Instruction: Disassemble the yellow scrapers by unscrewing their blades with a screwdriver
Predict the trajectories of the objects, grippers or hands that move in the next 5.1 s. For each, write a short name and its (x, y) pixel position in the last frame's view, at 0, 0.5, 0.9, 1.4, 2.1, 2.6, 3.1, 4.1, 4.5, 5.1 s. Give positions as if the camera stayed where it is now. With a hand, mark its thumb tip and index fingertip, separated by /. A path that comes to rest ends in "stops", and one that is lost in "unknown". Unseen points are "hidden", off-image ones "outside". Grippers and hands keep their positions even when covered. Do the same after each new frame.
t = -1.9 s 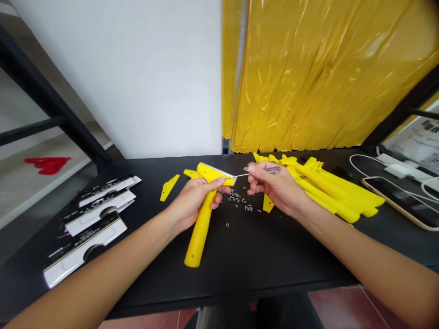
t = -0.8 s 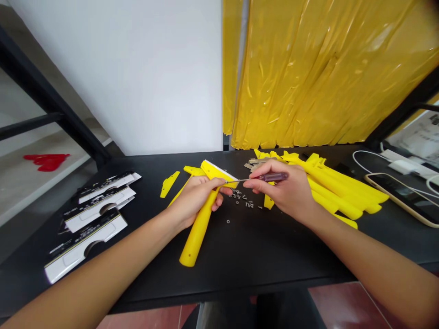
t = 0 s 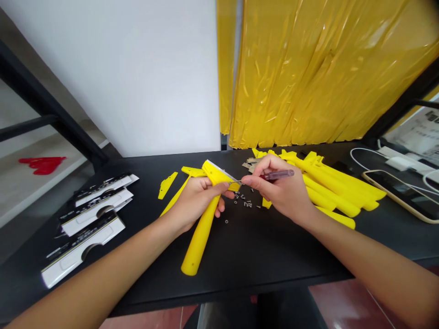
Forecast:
small purple-handled screwdriver: (268, 177) (257, 168) (257, 171) (243, 212) (242, 198) (244, 199) (258, 167) (255, 168) (259, 162) (254, 168)
right hand: (242, 181)/(256, 181) (253, 165)/(247, 172) (250, 171)/(254, 171) (237, 211)/(240, 213) (236, 201)/(237, 202) (237, 200)/(240, 201) (260, 159)/(259, 167) (260, 159)/(258, 167) (265, 151)/(263, 160) (257, 158)/(256, 167)

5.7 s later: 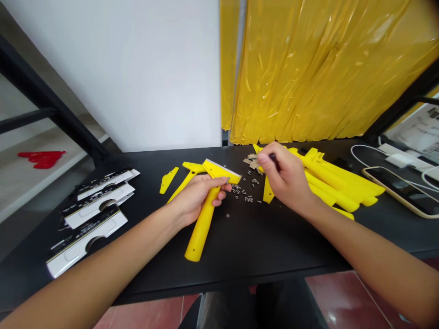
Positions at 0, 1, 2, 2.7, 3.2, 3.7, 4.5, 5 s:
yellow scraper with blade: (207, 207) (209, 212) (207, 207) (211, 210) (209, 210) (205, 210) (205, 206) (219, 191)
small purple-handled screwdriver: (266, 160) (251, 177) (245, 187) (243, 189) (261, 170) (255, 177) (259, 187) (260, 187)
left hand: (230, 180)/(229, 184) (236, 185)/(236, 188) (231, 182)/(230, 186) (235, 183)/(231, 184) (235, 182)/(236, 185) (235, 187)/(234, 188) (228, 184)/(222, 168) (224, 196)/(234, 183)
right hand: (259, 157)/(256, 165) (234, 185)/(237, 184) (232, 187)/(228, 187) (233, 187)/(235, 190) (241, 175)/(241, 177) (235, 185)/(234, 186) stops

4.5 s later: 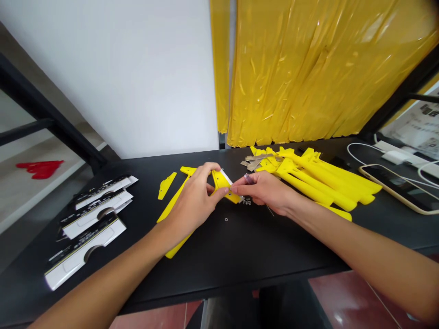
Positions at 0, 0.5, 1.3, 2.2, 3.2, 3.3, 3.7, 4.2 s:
yellow scraper with blade: (203, 211) (217, 195) (204, 208) (208, 209) (200, 197) (201, 197) (203, 200) (204, 200)
small purple-handled screwdriver: (257, 190) (257, 189) (266, 171) (261, 173) (254, 180) (256, 176) stops
left hand: (225, 188)/(219, 172) (223, 200)/(231, 187) (231, 184)/(226, 180) (234, 188)/(230, 187) (220, 175)/(212, 176) (221, 176)/(216, 176) (226, 179)/(223, 177) (225, 180)/(221, 178)
right hand: (228, 189)/(230, 191) (231, 189)/(233, 189) (241, 171)/(238, 170) (238, 179)/(235, 180) (236, 183)/(235, 181) (237, 179)/(235, 173) (239, 179)/(234, 180) (239, 180)/(230, 179)

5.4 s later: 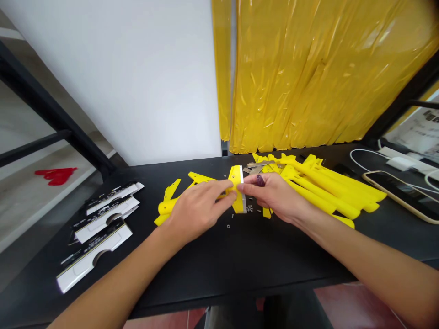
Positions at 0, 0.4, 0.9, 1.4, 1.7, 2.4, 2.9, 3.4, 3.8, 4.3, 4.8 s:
yellow scraper with blade: (208, 196) (209, 209) (209, 210) (218, 209) (233, 220) (214, 225) (218, 203) (216, 203) (216, 194) (211, 198) (188, 192)
small purple-handled screwdriver: (261, 182) (257, 186) (256, 189) (270, 182) (277, 185) (263, 195) (261, 201) (261, 202) (264, 201) (265, 208) (246, 207)
left hand: (225, 200)/(238, 193) (234, 197)/(230, 202) (235, 202)/(229, 208) (216, 185)/(220, 188) (222, 203)/(225, 203) (229, 195)/(231, 196) (234, 206)/(237, 209) (232, 203)/(236, 205) (230, 205)/(241, 200) (224, 201)/(241, 198) (210, 172)/(208, 171)
right hand: (236, 189)/(240, 191) (233, 197)/(235, 198) (232, 201)/(235, 202) (245, 194)/(257, 192) (253, 198)/(262, 193) (236, 206)/(245, 203) (232, 197)/(243, 198) (232, 196)/(243, 198) (238, 188)/(253, 190) (238, 186)/(246, 191) (236, 215)/(227, 212)

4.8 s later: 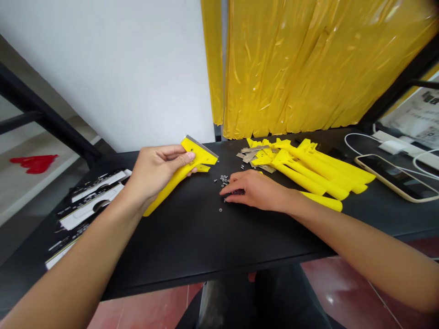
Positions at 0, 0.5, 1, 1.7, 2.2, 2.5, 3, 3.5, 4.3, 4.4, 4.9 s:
yellow scraper with blade: (177, 177) (193, 193) (203, 203) (202, 209) (202, 210) (202, 213) (202, 211) (207, 212) stops
small purple-handled screwdriver: (238, 192) (241, 180) (244, 175) (243, 175) (244, 172) (243, 176) (254, 150) (253, 157) stops
left hand: (200, 156)/(198, 155) (215, 170)/(215, 172) (227, 178)/(230, 180) (224, 180)/(227, 184) (223, 180)/(225, 186) (225, 178)/(229, 185) (226, 175)/(229, 181) (231, 181)/(234, 188) stops
right hand: (228, 200)/(220, 197) (225, 188)/(223, 187) (232, 174)/(225, 176) (228, 176)/(226, 178) (225, 176)/(229, 178) (227, 176)/(225, 175) (246, 155)/(237, 148) (259, 146)/(250, 148) (253, 153)/(247, 155) (251, 155)/(246, 157) (257, 151)/(250, 153)

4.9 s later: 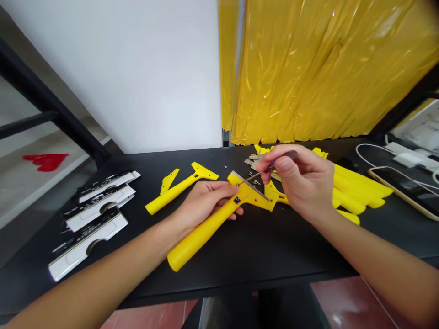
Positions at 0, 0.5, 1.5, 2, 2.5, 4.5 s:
yellow scraper with blade: (215, 220) (214, 217) (215, 218) (211, 217) (213, 217) (195, 201)
small purple-handled screwdriver: (268, 168) (259, 169) (264, 174) (255, 183) (254, 176) (245, 167)
left hand: (241, 187)/(245, 195) (239, 187)/(241, 193) (240, 188)/(242, 195) (236, 185)/(239, 190) (235, 185)/(237, 190) (216, 172)/(216, 177)
right hand: (275, 160)/(266, 161) (256, 172)/(257, 152) (256, 172)/(269, 168) (249, 191)/(259, 186) (257, 177)/(256, 175) (244, 172)/(249, 168)

